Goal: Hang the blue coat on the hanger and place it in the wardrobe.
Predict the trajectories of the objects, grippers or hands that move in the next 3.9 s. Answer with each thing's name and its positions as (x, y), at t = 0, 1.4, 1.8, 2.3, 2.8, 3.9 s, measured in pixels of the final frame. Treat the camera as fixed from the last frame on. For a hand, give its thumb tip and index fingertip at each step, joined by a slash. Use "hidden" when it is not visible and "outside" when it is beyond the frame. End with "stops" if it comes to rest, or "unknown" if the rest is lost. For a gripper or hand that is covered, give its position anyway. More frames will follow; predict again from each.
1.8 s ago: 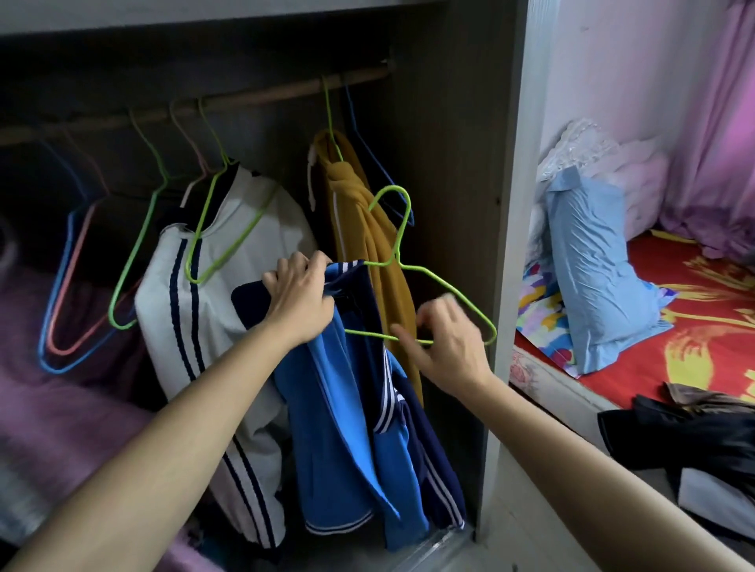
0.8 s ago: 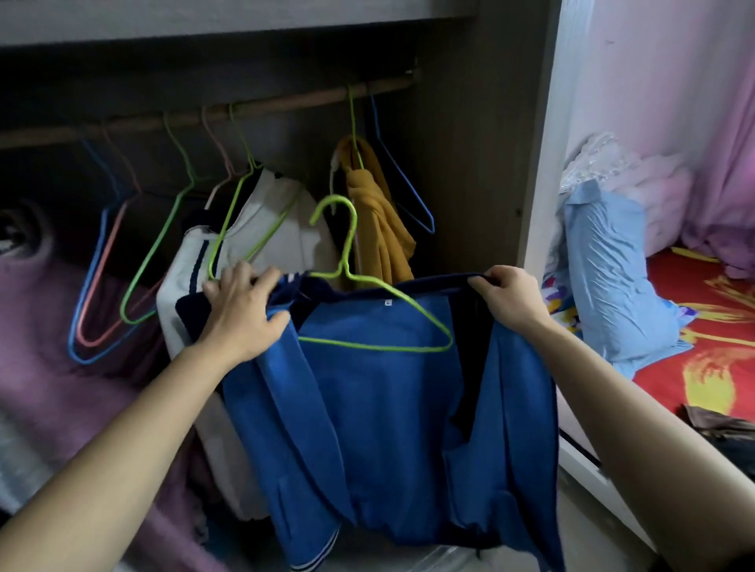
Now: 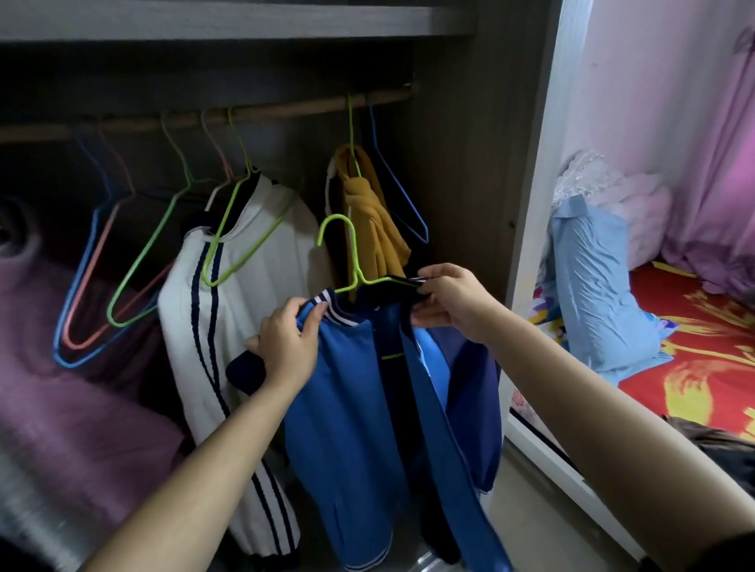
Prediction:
blue coat with navy striped sleeves: (377, 419) (363, 394) (331, 330) (316, 267) (324, 286) (344, 326)
lime green hanger: (357, 301) (319, 227) (296, 173) (289, 143) (293, 164) (329, 215)
left hand: (317, 301)/(309, 317) (305, 233)/(309, 230) (291, 195)/(295, 169) (235, 144)/(226, 103) (241, 147)/(226, 97) (531, 464)/(517, 395)
right hand: (426, 289)/(417, 278) (384, 198)/(392, 206) (362, 156)/(359, 155) (328, 152)/(325, 141) (321, 180)/(321, 187) (700, 568)/outside

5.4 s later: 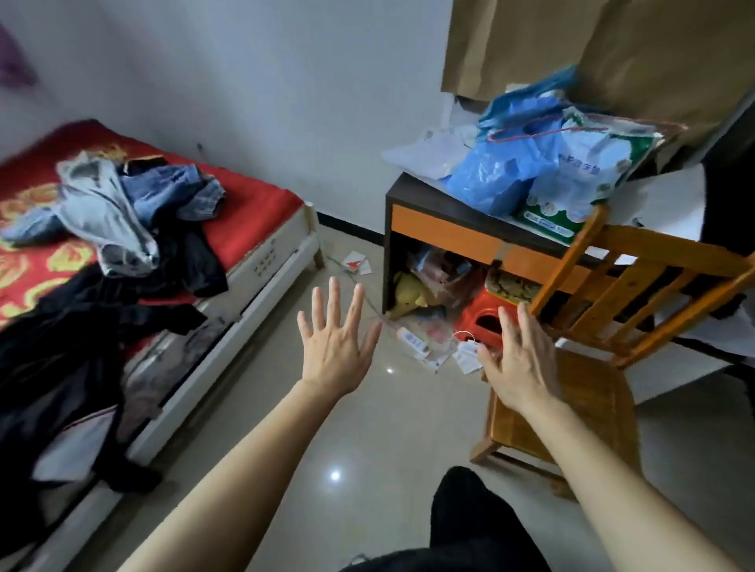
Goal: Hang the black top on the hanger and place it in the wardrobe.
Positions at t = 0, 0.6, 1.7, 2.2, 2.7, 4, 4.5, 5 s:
black long-sleeved top: (71, 330) (71, 330) (71, 330) (78, 347) outside outside outside outside
left hand: (376, 323)/(355, 285) (123, 317)/(71, 305) outside outside outside outside outside unknown
right hand: (480, 344)/(505, 309) (222, 276)/(222, 247) (15, 342)/outside (59, 359)/(49, 373) outside outside outside outside

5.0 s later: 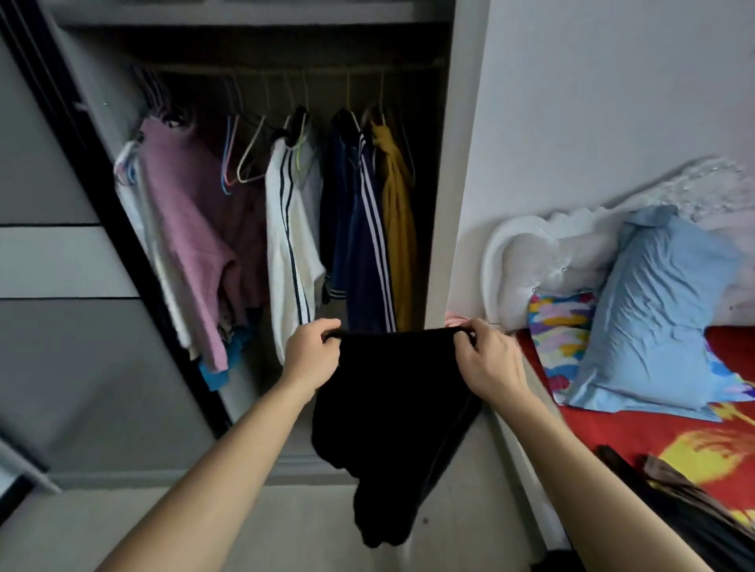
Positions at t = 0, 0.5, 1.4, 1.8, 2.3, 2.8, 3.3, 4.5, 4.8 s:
black long-sleeved top: (389, 413) (300, 310) (173, 230) (163, 233) (173, 237) (181, 253) (216, 292) (212, 254) (212, 253)
light green hanger: (255, 142) (255, 142) (255, 142) (255, 142) (265, 122) (261, 211) (291, 288) (284, 265) (283, 256)
left hand: (329, 340)/(339, 322) (244, 272)/(248, 262) (192, 201)/(199, 192) (191, 201)/(198, 197) (195, 200)/(198, 201) (203, 211)/(205, 206) (232, 242)/(238, 239) (232, 210)/(239, 205) (243, 210)/(254, 209)
right hand: (462, 331)/(459, 341) (337, 236)/(326, 236) (235, 146)/(258, 151) (238, 152)/(235, 165) (249, 141)/(254, 148) (242, 221)/(251, 221) (272, 252)/(267, 252) (261, 217)/(249, 228) (258, 214)/(248, 224)

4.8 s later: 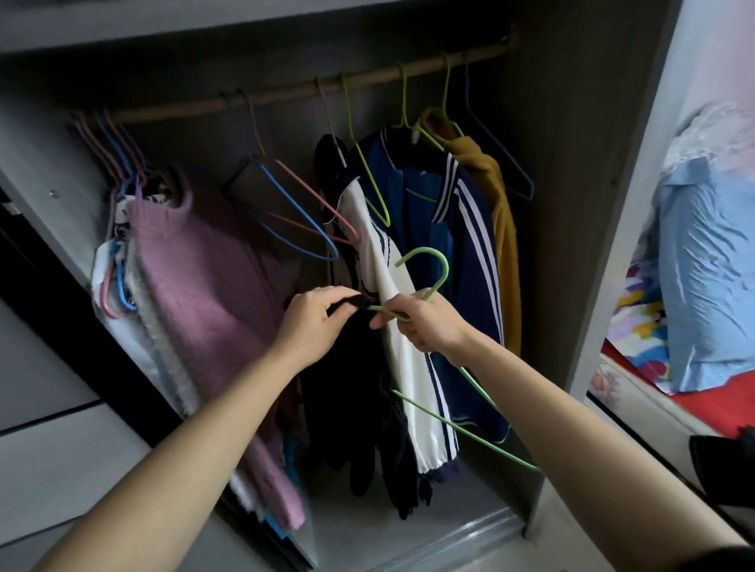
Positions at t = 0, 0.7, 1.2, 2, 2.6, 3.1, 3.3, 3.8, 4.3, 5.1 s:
black long-sleeved top: (360, 401) (349, 415) (367, 419) (362, 415) (364, 407) (364, 399) (367, 393) (370, 399) (381, 413) (406, 398)
light green hanger: (425, 354) (392, 320) (392, 297) (356, 307) (334, 301) (327, 302) (326, 300) (355, 310) (352, 318) (385, 309)
left hand: (351, 304)/(361, 298) (355, 276)/(350, 296) (358, 265)/(357, 273) (337, 288)/(320, 309) (336, 276)/(315, 288) (319, 275)/(310, 265) (321, 273)/(312, 265) (350, 285)/(360, 270) (348, 293)/(354, 278) (388, 298)/(398, 282)
right hand: (389, 306)/(374, 327) (407, 291)/(403, 314) (378, 369)/(389, 358) (439, 388)/(444, 377) (453, 357)/(455, 315) (465, 352)/(474, 318) (463, 353)/(459, 338) (462, 362)/(471, 350) (504, 367)/(503, 358) (471, 306)/(460, 294)

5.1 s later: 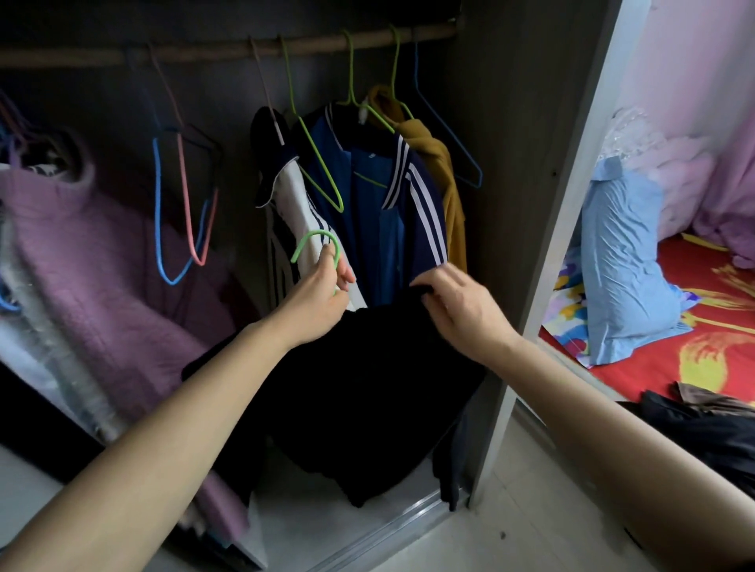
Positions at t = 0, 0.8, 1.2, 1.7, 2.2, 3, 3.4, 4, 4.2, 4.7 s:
black long-sleeved top: (360, 395) (372, 373) (369, 376) (367, 385) (366, 372) (246, 274) (235, 232) (241, 246) (234, 242) (234, 242)
light green hanger: (334, 301) (374, 285) (413, 290) (371, 282) (357, 258) (256, 136) (219, 87) (228, 120) (214, 118) hidden
left hand: (338, 289)/(348, 272) (341, 283)/(344, 273) (320, 273)/(324, 263) (335, 309)/(338, 304) (306, 286)/(310, 278) (170, 132)/(124, 78) (149, 107)/(117, 44) (134, 88)/(122, 40) (145, 99)/(131, 66) (344, 365)/(337, 330)
right hand: (424, 296)/(413, 283) (419, 291)/(409, 299) (415, 281)/(423, 307) (377, 275)/(378, 287) (367, 245)/(366, 255) (243, 131)/(245, 143) (217, 94)/(228, 114) (231, 148)/(239, 144) (234, 144)/(241, 133) (405, 383)/(428, 344)

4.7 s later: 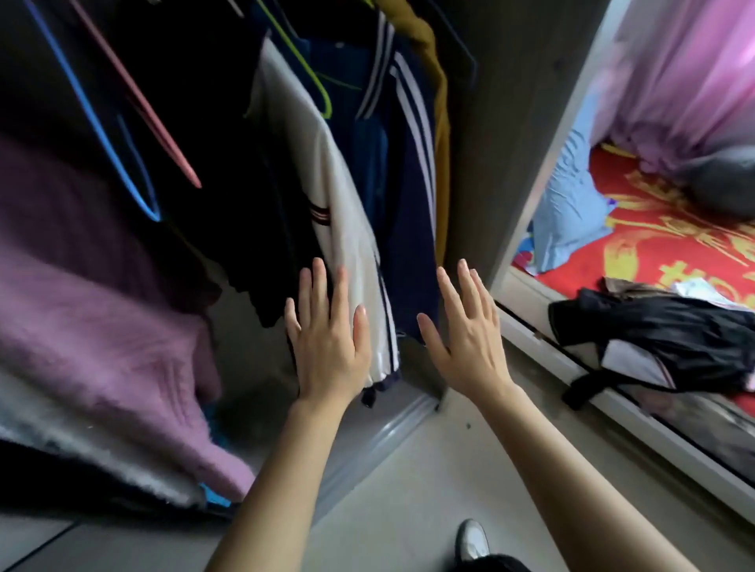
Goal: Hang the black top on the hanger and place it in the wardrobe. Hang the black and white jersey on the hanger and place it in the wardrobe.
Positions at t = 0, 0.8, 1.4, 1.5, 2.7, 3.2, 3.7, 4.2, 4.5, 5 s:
black and white jersey with red trim: (667, 336) (667, 336) (667, 336) (667, 336) (641, 334) (655, 339) (684, 326) (731, 254) (704, 243) (654, 339)
left hand: (358, 308)/(341, 270) (733, 346)/(707, 307) (739, 305)/(736, 281) (751, 300)/(748, 279) outside outside (725, 334)/(732, 333) (717, 214)/(716, 208) (738, 186)/(741, 178) outside
right hand: (424, 316)/(444, 271) outside outside outside (738, 378)/(752, 387) outside outside outside outside outside

